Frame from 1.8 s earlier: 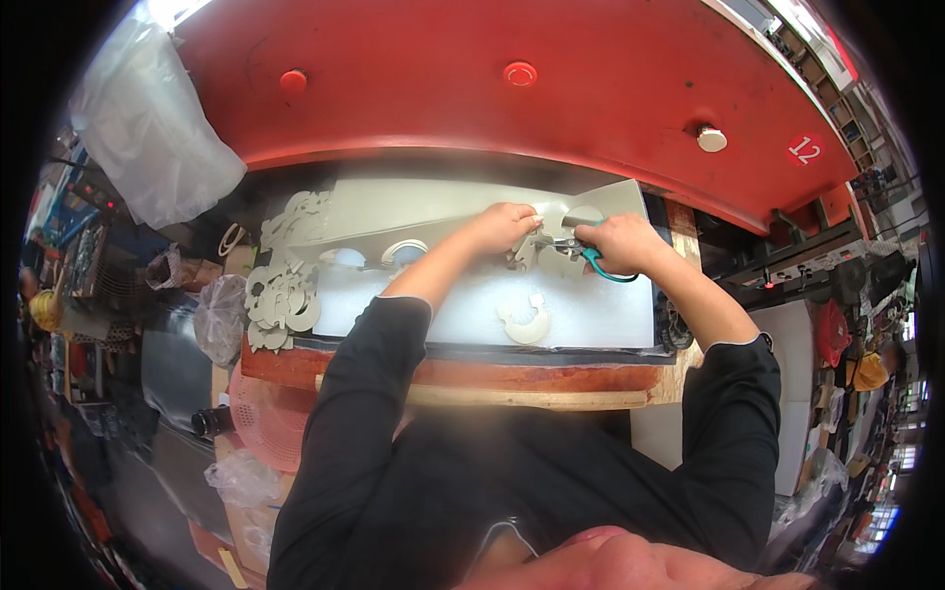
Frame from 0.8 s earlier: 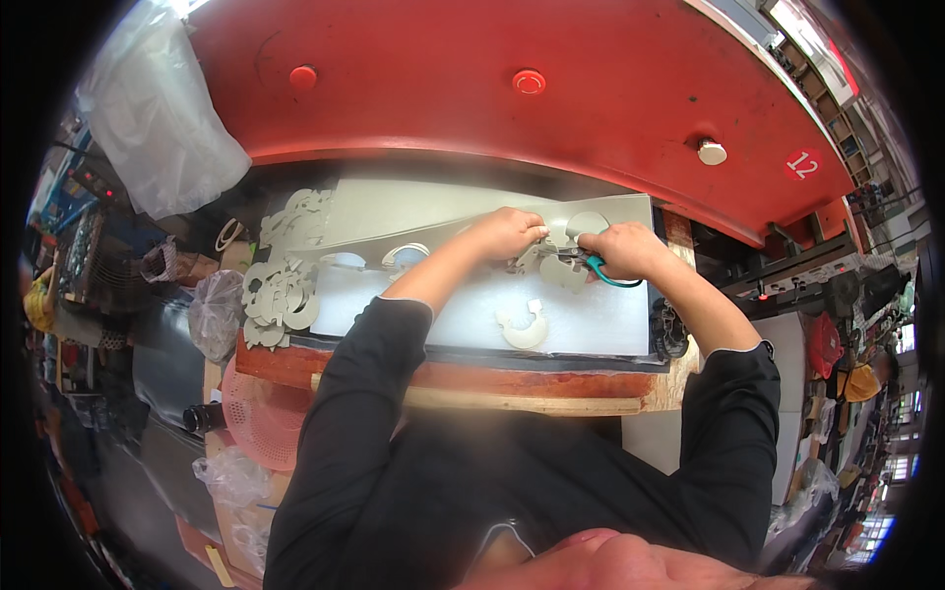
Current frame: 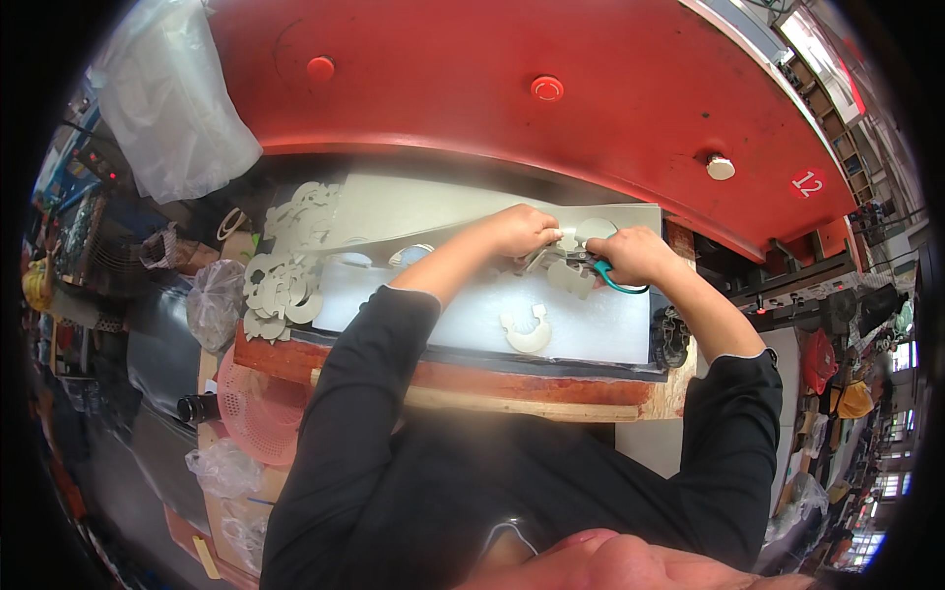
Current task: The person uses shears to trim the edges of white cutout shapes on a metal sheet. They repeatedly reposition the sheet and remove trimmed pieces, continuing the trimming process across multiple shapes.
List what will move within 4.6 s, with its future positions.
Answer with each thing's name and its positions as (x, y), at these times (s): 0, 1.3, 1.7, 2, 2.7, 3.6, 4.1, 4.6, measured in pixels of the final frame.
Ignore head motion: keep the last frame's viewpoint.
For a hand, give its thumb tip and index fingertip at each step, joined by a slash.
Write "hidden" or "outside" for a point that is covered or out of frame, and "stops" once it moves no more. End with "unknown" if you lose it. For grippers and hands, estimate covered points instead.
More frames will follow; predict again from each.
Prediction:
teal-handled shears: (596, 264) (599, 262) (596, 252) (596, 255) (601, 273) (601, 294) (609, 301) (607, 325)
large beige sheet with cutout holes: (456, 214) (460, 210) (455, 206) (455, 208) (472, 242) (482, 253) stops
beige curved cutout piece: (565, 274) (565, 268) (565, 260) (566, 264) hidden hidden hidden (548, 314)
left hand: (559, 235)/(548, 242) (563, 226)/(552, 230) (561, 220)/(550, 224) (562, 223)/(552, 228) (545, 297)/(534, 292) (529, 324)/(539, 318) (532, 326)/(539, 320) (541, 342)/(534, 324)
right hand: (598, 283)/(598, 255) (596, 277)/(599, 250) (601, 265)/(600, 240) (605, 259)/(599, 245) (617, 282)/(605, 270) (610, 306)/(601, 294) (624, 314)/(616, 305) (627, 349)/(614, 313)

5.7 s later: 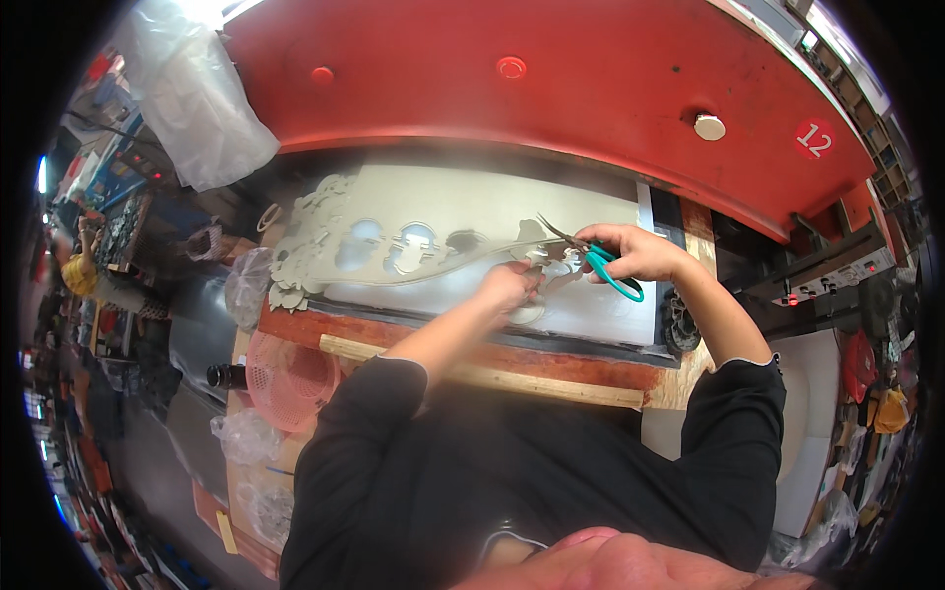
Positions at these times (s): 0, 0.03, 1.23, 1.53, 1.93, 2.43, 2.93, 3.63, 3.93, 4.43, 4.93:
teal-handled shears: (591, 255) (590, 256) (584, 268) (582, 268) (592, 300) (589, 292) (580, 282) (580, 278) (576, 275) (568, 268) (566, 274)
large beige sheet with cutout holes: (480, 224) (479, 224) (480, 222) (480, 221) (482, 221) (488, 215) (484, 216) (487, 213) stops
beige curved cutout piece: (543, 267) (544, 267) (540, 270) (540, 268) (537, 280) (525, 279) (517, 278) stops
left hand: (538, 279)/(537, 267) (537, 277)/(536, 266) (533, 290)/(521, 282) (534, 271)/(524, 269) (541, 261)/(534, 273) (526, 255)/(512, 254) (527, 249)/(517, 245) (528, 252)/(528, 253) (522, 249)/(521, 251) stops
right hand: (594, 277)/(572, 248) (595, 281)/(571, 251) (587, 292)/(563, 263) (585, 289)/(559, 259) (592, 318)/(561, 285) (584, 300)/(573, 287) (578, 288)/(562, 285) (587, 284)/(568, 282) (585, 281)/(565, 278) (572, 275)/(551, 270) (567, 280)/(549, 269)

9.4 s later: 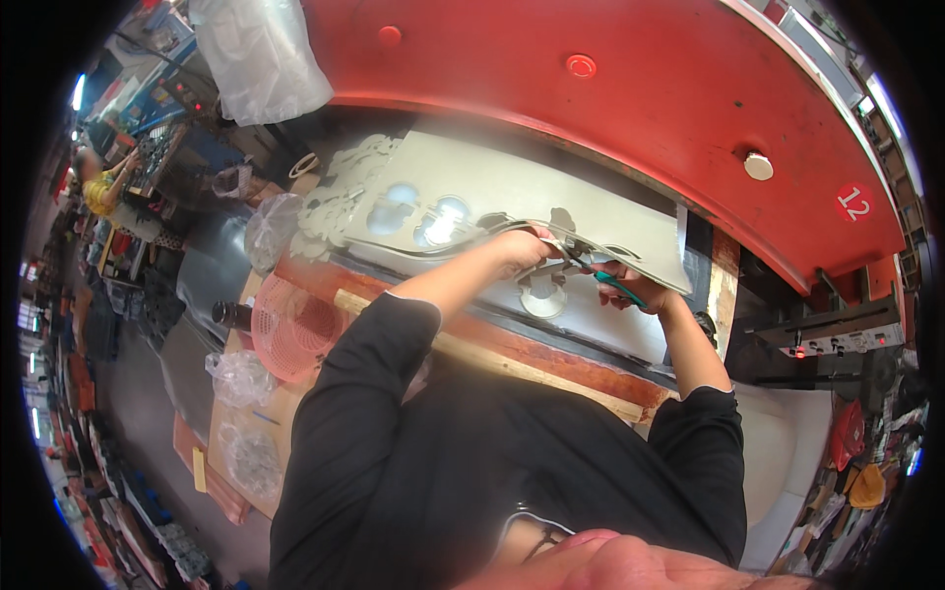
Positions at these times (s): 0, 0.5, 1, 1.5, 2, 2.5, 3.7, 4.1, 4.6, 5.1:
teal-handled shears: (600, 276) (599, 279) (598, 281) (595, 282) (596, 283) (594, 281) (594, 289) (601, 297) (598, 277) (596, 276)
beige curved cutout piece: (543, 271) (545, 271) (544, 273) (542, 276) (544, 277) (544, 279) (546, 286) (549, 289) (515, 298) (521, 293)
left hand: (563, 254)/(560, 255) (565, 255)/(560, 253) (562, 259)/(558, 257) (558, 259)/(562, 258) (560, 259)/(565, 258) (564, 268)/(570, 264) (570, 269)/(569, 268) (558, 287)/(555, 277) (528, 269)/(537, 281) (530, 259)/(536, 277)
right hand: (595, 281)/(584, 272) (596, 272)/(581, 274) (594, 278)/(582, 276) (590, 288)/(581, 276) (591, 287)/(580, 281) (597, 275)/(577, 273) (582, 286)/(571, 280) (580, 281)/(569, 274) (595, 270)/(575, 272) (595, 262)/(574, 268)

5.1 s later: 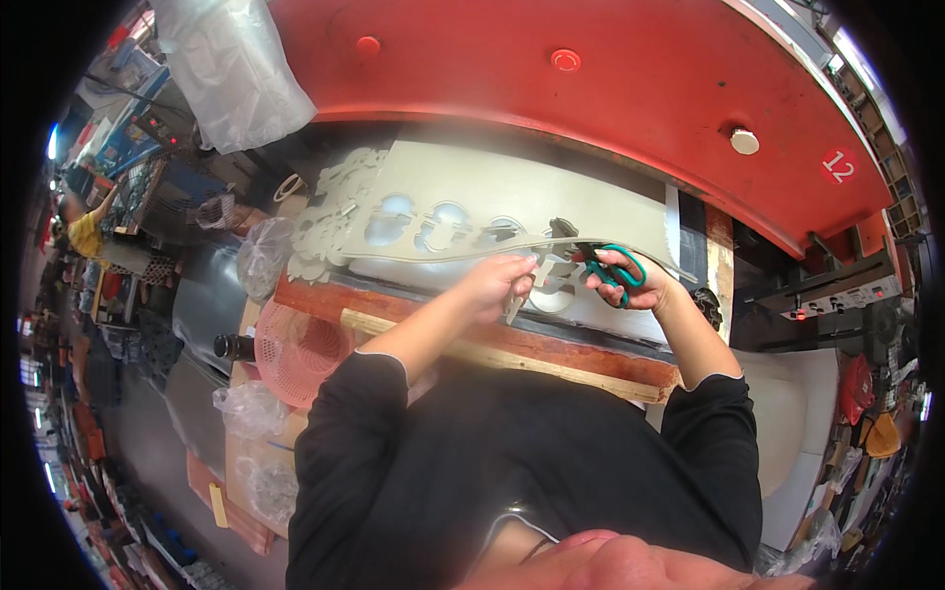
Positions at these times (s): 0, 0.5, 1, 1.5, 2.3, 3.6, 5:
teal-handled shears: (600, 265) (598, 356) (552, 311) (548, 310) stops
left hand: (534, 256)/(541, 274) (522, 253)/(526, 259) (523, 262)/(523, 263) (522, 263)/(525, 264) (520, 266)/(522, 264) (521, 272)/(522, 266) (517, 277)/(520, 269)
right hand: (598, 252)/(577, 260) (588, 358)/(578, 351) (549, 325)/(559, 286) (548, 322)/(557, 283) (546, 322)/(553, 283) stops

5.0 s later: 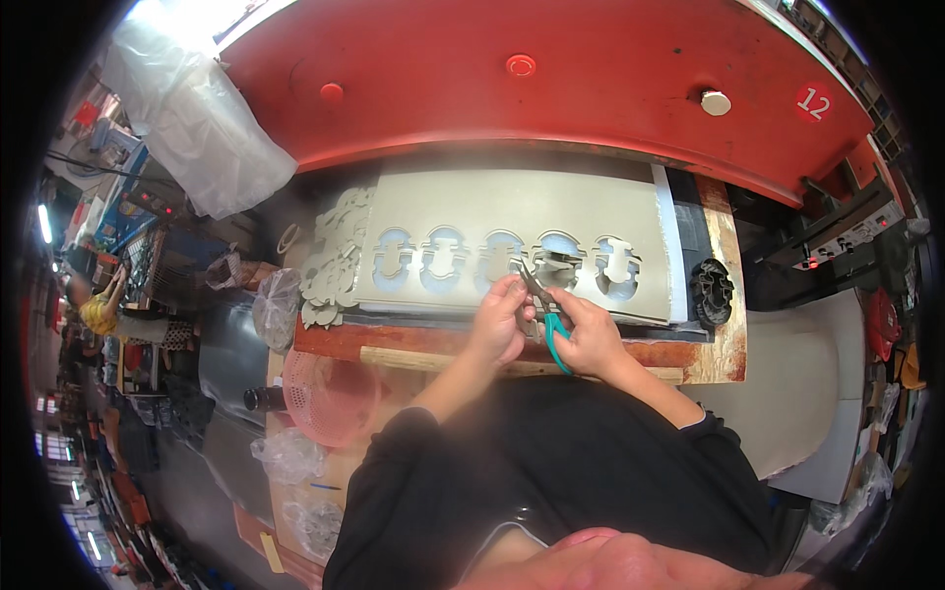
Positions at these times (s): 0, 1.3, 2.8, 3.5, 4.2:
teal-handled shears: (551, 317) (562, 311) (572, 308) (554, 321) (549, 325)
left hand: (521, 287)/(522, 278) (528, 278)/(529, 277) (540, 272)/(542, 277) (522, 276)/(528, 278) (523, 282)/(528, 283)

